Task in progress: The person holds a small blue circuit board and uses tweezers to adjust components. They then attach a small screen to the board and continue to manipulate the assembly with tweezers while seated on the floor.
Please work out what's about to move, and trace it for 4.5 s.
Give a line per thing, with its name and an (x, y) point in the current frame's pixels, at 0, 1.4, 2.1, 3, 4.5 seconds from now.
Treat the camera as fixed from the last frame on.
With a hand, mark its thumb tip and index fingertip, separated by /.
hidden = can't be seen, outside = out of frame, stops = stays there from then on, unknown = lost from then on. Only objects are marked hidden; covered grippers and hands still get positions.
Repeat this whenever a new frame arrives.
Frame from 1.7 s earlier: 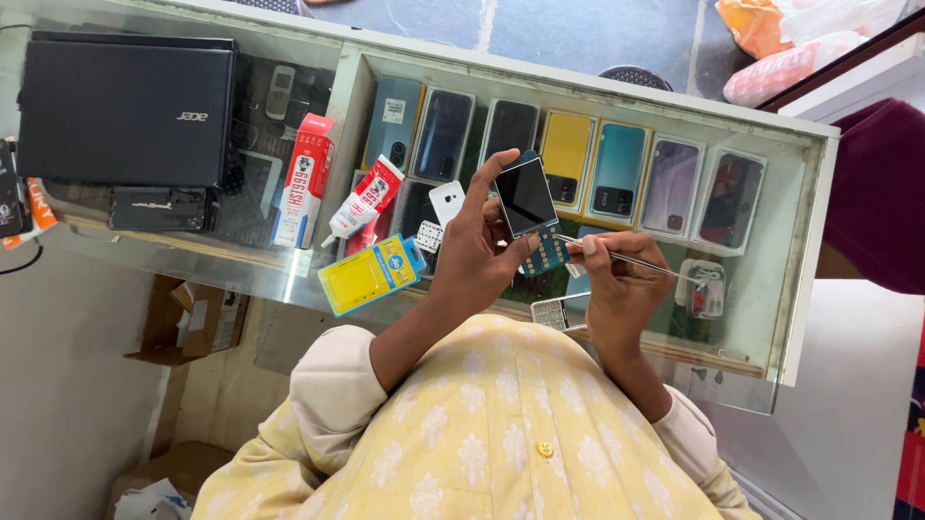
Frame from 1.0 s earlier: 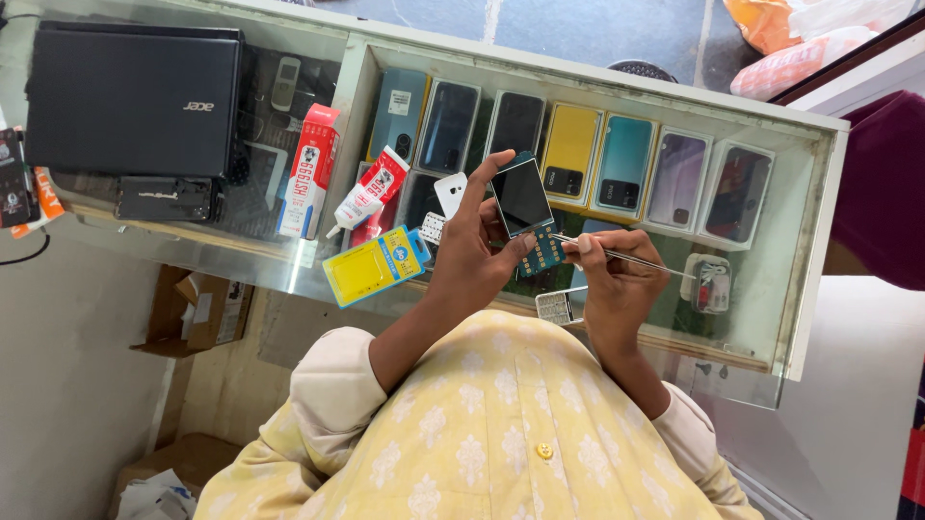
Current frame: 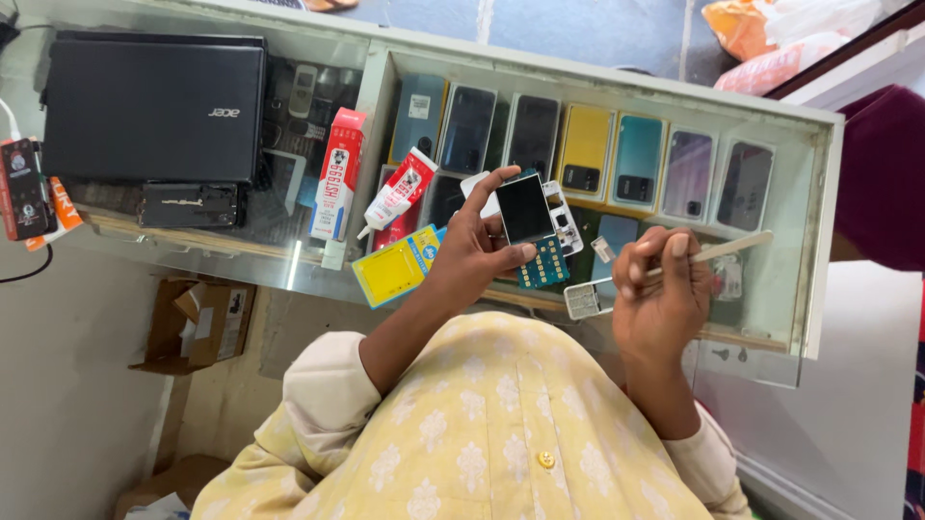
blue circuit board with small screen: (530, 228) (456, 220) (472, 223) (449, 202) (401, 226)
metal tweezers: (705, 256) (543, 228) (525, 239) (476, 244) (447, 324)
left hand: (532, 253)/(514, 171) (457, 249)/(448, 157) (461, 248)/(460, 154) (460, 208)/(453, 153) (335, 248)/(418, 170)
right hand: (683, 239)/(647, 261) (504, 215)/(507, 213) (479, 249)/(488, 249) (452, 238)/(467, 216) (416, 287)/(435, 240)

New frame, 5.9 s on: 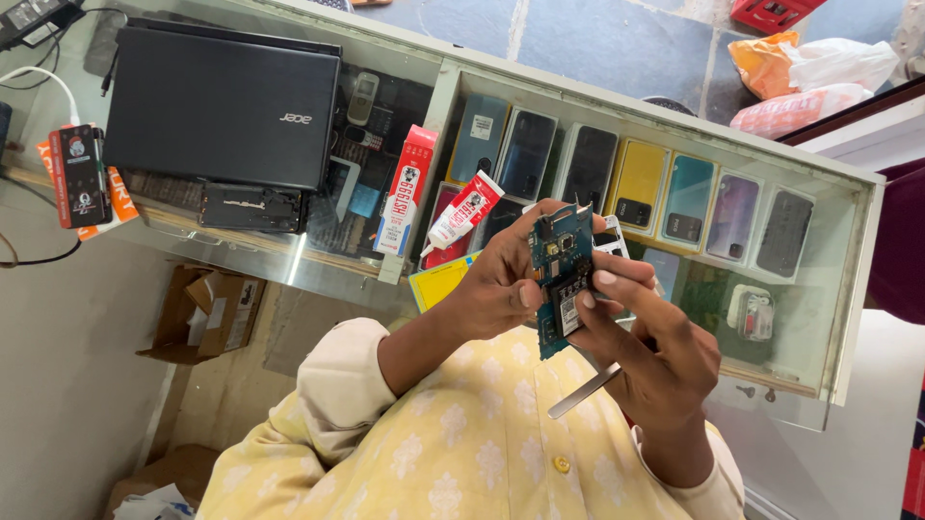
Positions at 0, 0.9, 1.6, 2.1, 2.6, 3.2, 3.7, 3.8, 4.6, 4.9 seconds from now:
blue circuit board with small screen: (564, 280) (571, 295) (574, 290) (586, 271) (613, 287) (603, 296) (567, 276) (571, 279) (566, 272) (573, 268)
metal tweezers: (590, 387) (605, 381) (620, 345) (617, 326) (640, 343) (643, 342) (608, 345) (591, 338) (592, 295) (609, 293)
left hand: (528, 291)/(584, 215) (540, 305)/(590, 244) (558, 276)/(603, 251) (576, 250)/(607, 260) (601, 306)/(633, 275) (614, 317)/(624, 269) (602, 291)/(580, 238) (603, 294)/(581, 241) (600, 296)/(552, 237) (588, 295)/(568, 254)
right hand: (563, 322)/(580, 301) (566, 339)/(603, 285) (564, 319)/(607, 273) (568, 298)/(617, 257) (598, 320)/(634, 276) (607, 332)/(622, 275) (582, 324)/(588, 313) (578, 323)/(587, 313) (567, 294)/(563, 308) (575, 293)/(568, 297)

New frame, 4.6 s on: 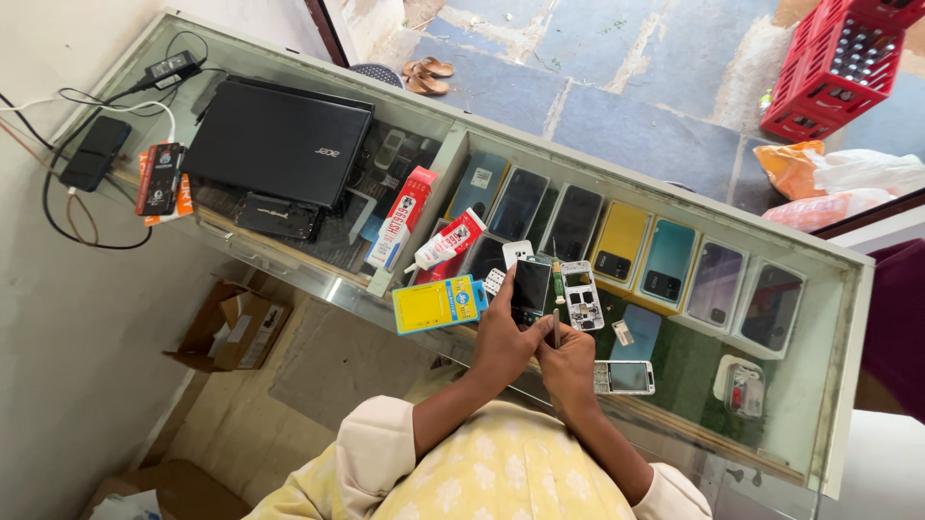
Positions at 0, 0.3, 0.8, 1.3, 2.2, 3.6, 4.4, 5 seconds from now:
blue circuit board with small screen: (529, 300) (540, 301) (519, 289) (502, 278) (510, 257) stops
metal tweezers: (556, 329) (575, 331) hidden hidden (608, 302) (581, 293) stops
left hand: (552, 321)/(516, 264) (546, 324)/(535, 286) (512, 305)/(515, 304) (491, 292)/(497, 291) (500, 278)/(508, 272) (510, 269)/(519, 266) stops
right hand: (532, 325)/(528, 339) (541, 327)/(536, 332) (520, 317)/(519, 316) (499, 305)/(497, 307) (627, 283)/(584, 289) (554, 281)/(553, 274) stops

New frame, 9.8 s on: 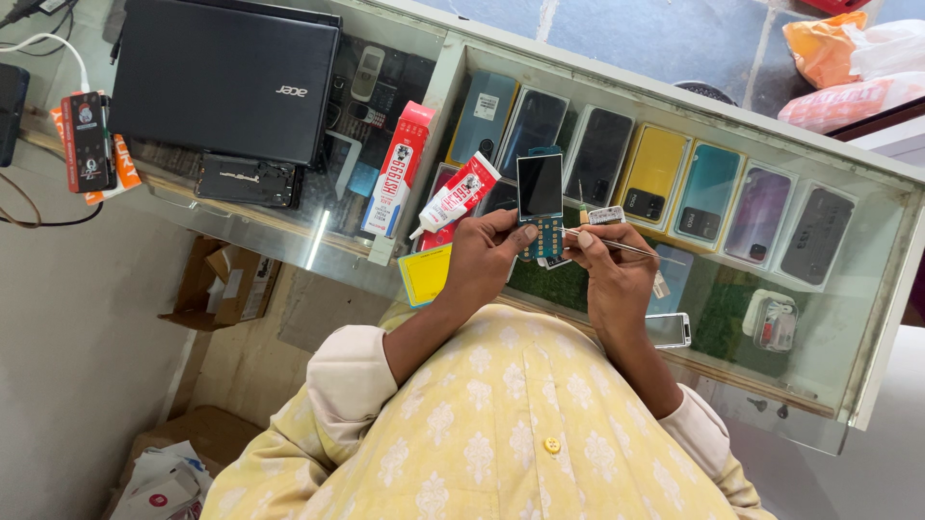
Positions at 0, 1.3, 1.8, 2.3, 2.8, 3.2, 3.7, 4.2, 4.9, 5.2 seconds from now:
blue circuit board with small screen: (541, 207) (540, 208) (540, 210) (541, 211) (540, 214) (540, 220) (538, 217) (548, 216) (558, 218) (557, 220)
metal tweezers: (623, 247) (620, 248) (620, 250) (715, 270) hidden hidden hidden (593, 231) (610, 246) (609, 247)
left hand: (535, 230)/(541, 230) (534, 231)/(537, 236) (535, 234)/(542, 229) (537, 236)/(545, 224) (535, 238)/(544, 235) (535, 243)/(542, 239) (533, 239)/(543, 228) (541, 239)/(549, 235) (552, 239)/(554, 244) (553, 245)/(545, 267)
right hand: (588, 233)/(584, 230) (587, 235)/(585, 232) (589, 238)/(585, 234) (696, 255)/(646, 284) outside outside (612, 222)/(606, 222) (561, 249)/(560, 258) stops

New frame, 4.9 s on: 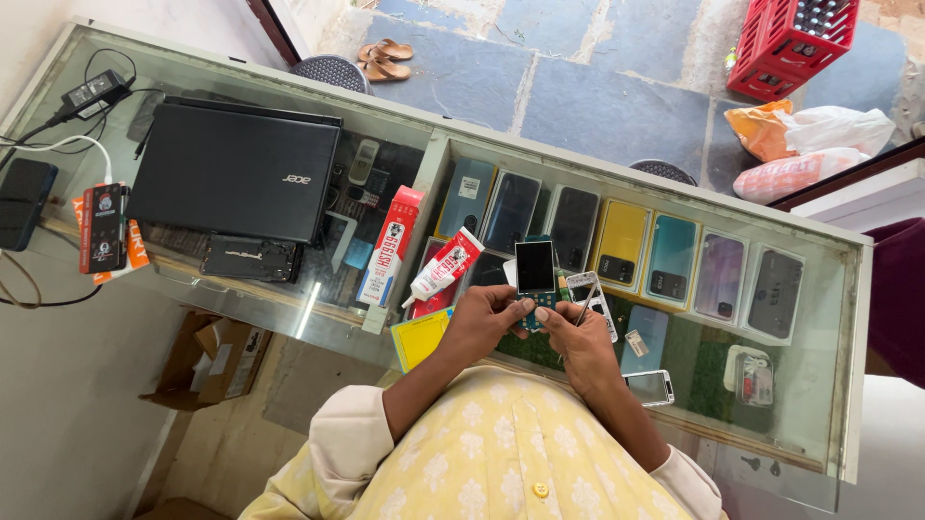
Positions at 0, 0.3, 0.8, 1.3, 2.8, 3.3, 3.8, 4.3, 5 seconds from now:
metal tweezers: (585, 308) (584, 309) (576, 306) (580, 329) (592, 345) (585, 347) stops
left hand: (531, 302)/(534, 307) (532, 308)/(527, 329) (527, 305)/(528, 320) (523, 301)/(524, 319) (523, 301)/(524, 325) (524, 308)/(524, 329) stops
right hand: (543, 312)/(543, 317) (544, 313)/(544, 318) (540, 311)/(538, 316) (575, 295)/(558, 307) (557, 326)/(562, 312) (557, 324)/(561, 317) (553, 324)/(557, 319) stops

